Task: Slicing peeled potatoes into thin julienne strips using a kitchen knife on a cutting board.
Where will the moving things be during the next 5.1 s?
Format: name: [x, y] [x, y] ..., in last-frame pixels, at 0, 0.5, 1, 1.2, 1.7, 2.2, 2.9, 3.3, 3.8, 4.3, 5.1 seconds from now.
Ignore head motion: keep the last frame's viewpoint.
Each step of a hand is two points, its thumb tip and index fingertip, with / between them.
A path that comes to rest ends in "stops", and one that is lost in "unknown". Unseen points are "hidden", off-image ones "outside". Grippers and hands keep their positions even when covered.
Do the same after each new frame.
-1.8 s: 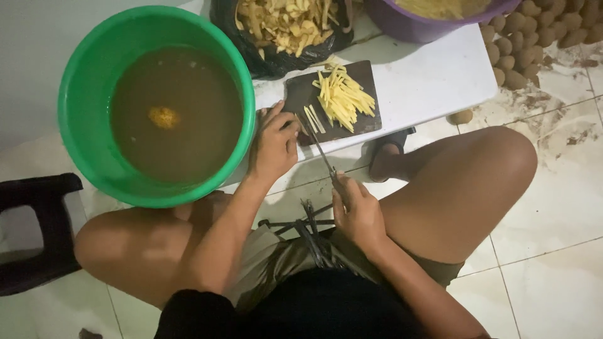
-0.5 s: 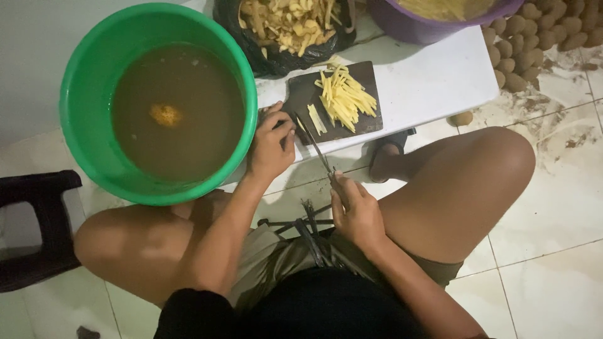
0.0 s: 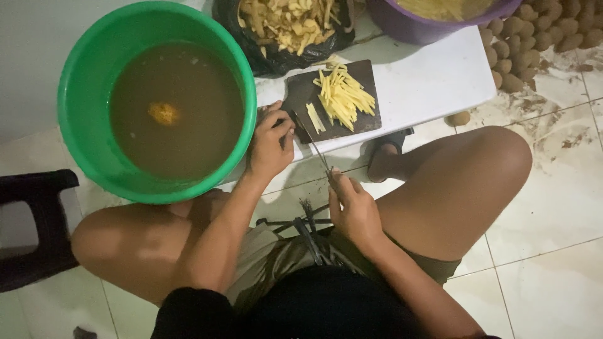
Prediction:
kitchen knife: [320, 156] [339, 155] [338, 151] [382, 138] [406, 117] [402, 118] [404, 118] [403, 119] [398, 126] [378, 137] [384, 138]
pile of julienned potato strips: [343, 95] [343, 95] [343, 95] [343, 95] [352, 90] [347, 89] [339, 82] [342, 81] [343, 90] [342, 93] [333, 97]
left hand: [291, 127]/[294, 129] [293, 126]/[295, 128] [297, 122]/[303, 103] [317, 119]/[325, 104] [337, 112]/[343, 96] [321, 113]/[327, 103] [352, 108]/[355, 98] [349, 96]/[357, 85] [324, 87]/[329, 84] [314, 85]/[322, 77] [294, 88]/[298, 73]
right hand: [332, 190]/[333, 180] [347, 186]/[350, 175] [348, 182]/[351, 170] [385, 170]/[390, 154] [411, 162]/[416, 141] [407, 163]/[412, 143] [409, 163]/[414, 143] [406, 163]/[412, 143] [402, 160]/[410, 143] [384, 172]/[390, 154] [387, 167]/[394, 150]

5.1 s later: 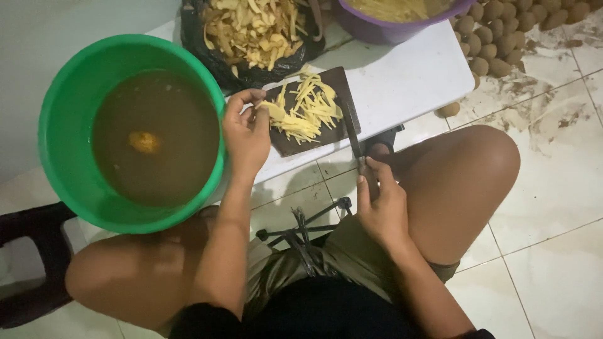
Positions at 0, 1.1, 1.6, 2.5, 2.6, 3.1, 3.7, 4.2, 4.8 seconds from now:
kitchen knife: [356, 149] [298, 166] [313, 159] [312, 159] [313, 159] [314, 158] [310, 163] stops
flat potato slice: [270, 109] [253, 115] [260, 122] [270, 129] [272, 132] [268, 123] [279, 132] [287, 136] [289, 139]
left hand: [260, 110]/[262, 95] [246, 113]/[239, 103] [252, 118]/[245, 109] [264, 122]/[262, 116] [264, 125]/[265, 119] [261, 124]/[262, 124] [272, 142]/[265, 130] [280, 146]/[281, 140] [286, 144]/[286, 137]
right hand: [361, 178]/[369, 160] [312, 193]/[310, 172] [323, 190]/[325, 169] [325, 194]/[327, 171] [324, 193]/[327, 169] [327, 192]/[331, 169] [324, 195]/[327, 173] [320, 199]/[322, 178] [319, 197]/[321, 180]

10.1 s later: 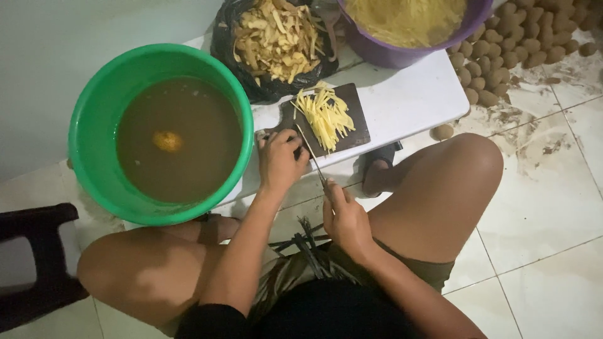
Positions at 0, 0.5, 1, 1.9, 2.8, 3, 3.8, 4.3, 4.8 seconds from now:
kitchen knife: [318, 167] [323, 167] [319, 169] [317, 167] [322, 171] [321, 171] [317, 166] [326, 160] [329, 159]
left hand: [303, 149]/[302, 143] [302, 147]/[302, 146] [300, 147]/[300, 144] [300, 144]/[300, 140] [298, 144]/[299, 141] [299, 144]/[300, 141] [299, 142]/[300, 139] [297, 141]/[297, 138] [326, 154]/[317, 144]
right hand: [327, 199]/[329, 181] [332, 201]/[336, 186] [330, 201]/[332, 186] [325, 199]/[326, 184] [331, 201]/[334, 189] [330, 201]/[332, 188] [326, 196]/[327, 183] [338, 194]/[336, 178] [342, 189]/[338, 170]

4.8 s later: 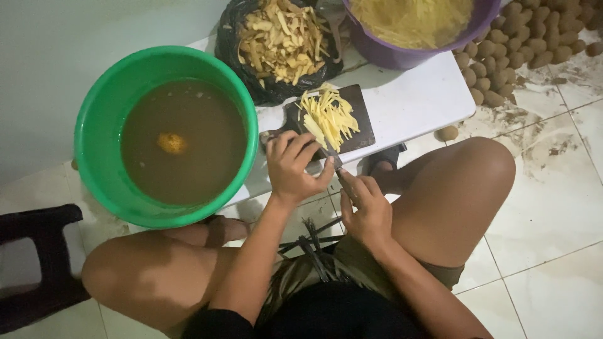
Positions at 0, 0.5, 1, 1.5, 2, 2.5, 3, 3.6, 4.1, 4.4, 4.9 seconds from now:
kitchen knife: [334, 161] [330, 162] [327, 161] [373, 145] [389, 138] [389, 139] [387, 140] [369, 151] [322, 173] [332, 162] [326, 167]
narrow potato piece: hidden hidden hidden hidden hidden hidden hidden [304, 137] [293, 144] [296, 143] [299, 144]
left hand: [331, 157]/[322, 146] [340, 159]/[322, 144] [341, 153]/[322, 136] [325, 134]/[328, 124] [341, 129]/[355, 123] [351, 132]/[356, 127] [327, 122]/[330, 118] [299, 138]/[296, 127] [287, 140]/[284, 136] [290, 140]/[288, 138] [298, 151]/[297, 149]
right hand: [346, 191]/[342, 173] [345, 191]/[338, 174] [341, 196]/[336, 177] [378, 180]/[380, 159] [392, 175]/[396, 156] [395, 174]/[398, 155] [392, 176]/[395, 156] [376, 180]/[376, 161] [337, 200]/[335, 177] [345, 195]/[346, 171] [339, 197]/[340, 173]

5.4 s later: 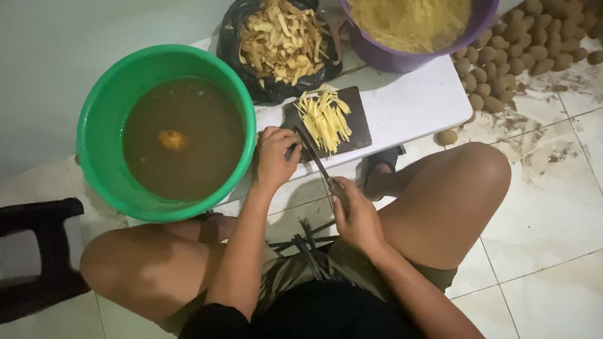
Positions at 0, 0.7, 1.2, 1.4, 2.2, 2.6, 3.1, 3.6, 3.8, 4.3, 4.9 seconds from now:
kitchen knife: [321, 169] [319, 168] [318, 167] [328, 167] [319, 169] [317, 169] [332, 171] [367, 150] [373, 151] stops
left hand: [300, 146]/[301, 144] [300, 144]/[300, 140] [300, 145]/[300, 139] [299, 146]/[301, 142] [294, 144]/[295, 142] [294, 142]/[295, 139] [295, 140]/[297, 139] [311, 124]/[315, 121] [332, 109]/[341, 104] [337, 105]/[343, 104] [347, 99]/[347, 95]
right hand: [334, 200]/[334, 176] [332, 198]/[333, 178] [329, 199]/[331, 184] [341, 201]/[342, 187] [333, 202]/[332, 187] [333, 203]/[330, 187] [347, 207]/[347, 194] [376, 189]/[378, 171] [381, 186]/[383, 169] stops

